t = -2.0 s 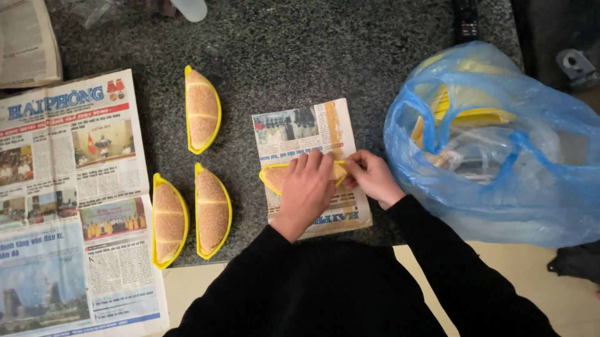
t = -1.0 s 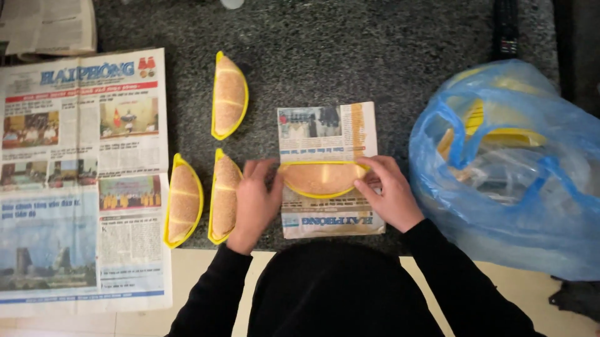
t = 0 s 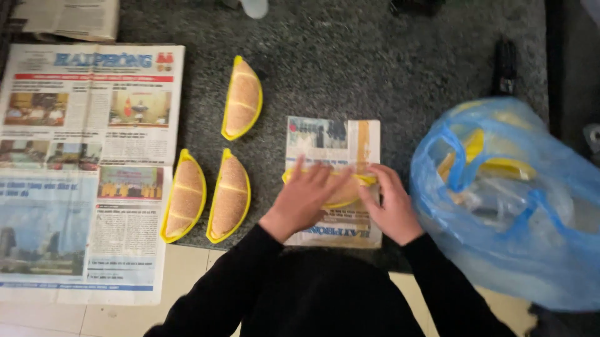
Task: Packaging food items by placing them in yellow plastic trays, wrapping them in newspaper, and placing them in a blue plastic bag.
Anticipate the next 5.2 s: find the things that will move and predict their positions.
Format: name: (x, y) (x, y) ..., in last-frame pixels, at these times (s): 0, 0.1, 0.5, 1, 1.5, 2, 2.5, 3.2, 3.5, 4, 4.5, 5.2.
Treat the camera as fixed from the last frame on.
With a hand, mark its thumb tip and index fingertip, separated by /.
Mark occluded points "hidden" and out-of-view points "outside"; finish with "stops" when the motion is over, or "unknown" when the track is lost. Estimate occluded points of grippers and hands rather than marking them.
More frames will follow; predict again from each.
yellow tray with pastry: (330, 187) (329, 187) (234, 81) (197, 92) stops
small folded newspaper: (333, 183) (333, 183) (333, 183) (333, 183) (332, 183) (339, 212) (330, 205) (323, 195) (325, 194) (323, 189) (345, 194) (353, 212)
left hand: (321, 212)/(350, 172) (319, 212)/(354, 167) (243, 109)/(207, 54) (210, 95)/(175, 76) (305, 234)/(311, 224) (326, 268)/(335, 260) (315, 191)/(314, 183) (331, 221)/(334, 194) (334, 220)/(334, 195) (299, 212)/(270, 206) (357, 226)/(348, 218) (371, 277)/(364, 228)
right hand: (360, 188)/(368, 170) (372, 180)/(379, 160) (371, 177)/(370, 181) (377, 184)/(378, 169) (368, 218)/(389, 198) (379, 248)/(397, 222) (346, 259)/(346, 240) (328, 245)/(333, 223) (331, 211)/(324, 185) (325, 218)/(326, 188) (367, 213)/(364, 198) (396, 241)/(394, 230)

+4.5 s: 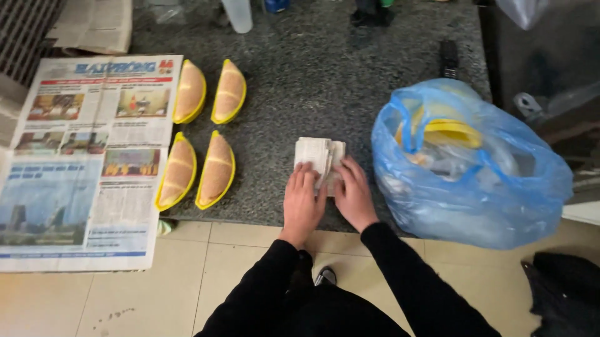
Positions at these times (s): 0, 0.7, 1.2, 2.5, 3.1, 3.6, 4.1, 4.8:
small folded newspaper: (319, 167) (328, 184) (336, 214) outside outside (353, 282) (357, 217) hidden
left hand: (327, 187)/(318, 179) (346, 239)/(336, 192) (331, 241)/(342, 223) outside/(281, 326) outside (345, 275)/(344, 270) (343, 219)/(335, 219) (341, 282)/(347, 270)
right hand: (338, 180)/(335, 167) (365, 203)/(365, 197) (342, 210)/(331, 219) outside/(295, 331) outside (371, 294)/(369, 291) (368, 277)/(365, 273) (351, 282)/(353, 263)

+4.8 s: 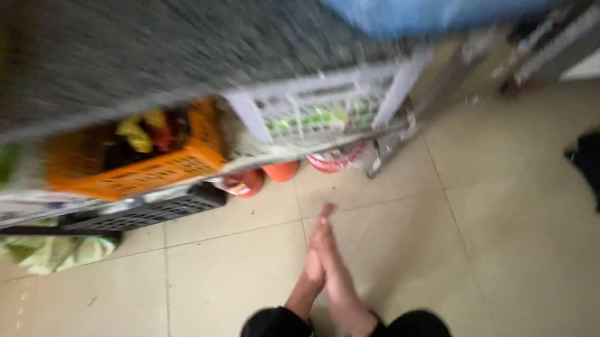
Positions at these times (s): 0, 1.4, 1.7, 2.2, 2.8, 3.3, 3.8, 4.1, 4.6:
right hand: (340, 221)/(337, 193) outside outside outside outside outside outside outside outside

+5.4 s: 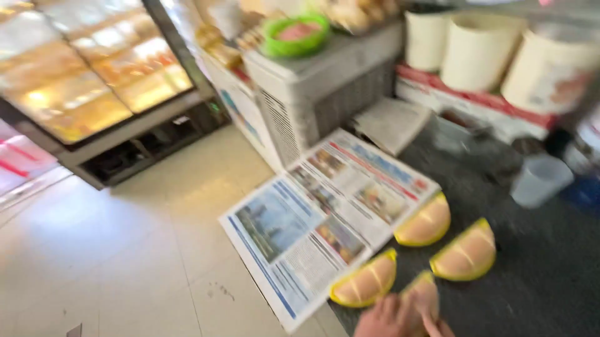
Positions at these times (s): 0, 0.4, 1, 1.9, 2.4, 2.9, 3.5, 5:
yellow tray with pastry: (419, 304) (463, 301) outside outside outside outside outside (595, 285)
clear plastic lid: (419, 304) (463, 300) outside outside outside outside outside (595, 285)
left hand: (414, 316)/(412, 293) (446, 326)/(446, 286) (512, 300)/(492, 299) outside outside (507, 317)/(506, 303) (472, 318)/(471, 301) outside

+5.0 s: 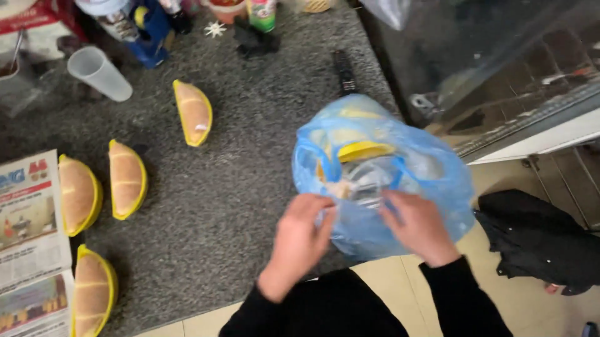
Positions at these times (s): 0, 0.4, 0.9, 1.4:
clear plastic lid: (367, 183) (370, 182) (375, 180) (381, 182)
left hand: (331, 210)/(333, 206) (361, 179)/(361, 181) (368, 188)/(360, 182) (362, 173)/(355, 175)
right hand: (378, 207)/(379, 190) (378, 222)/(379, 206) (394, 194)/(393, 179) (402, 180)/(388, 176)

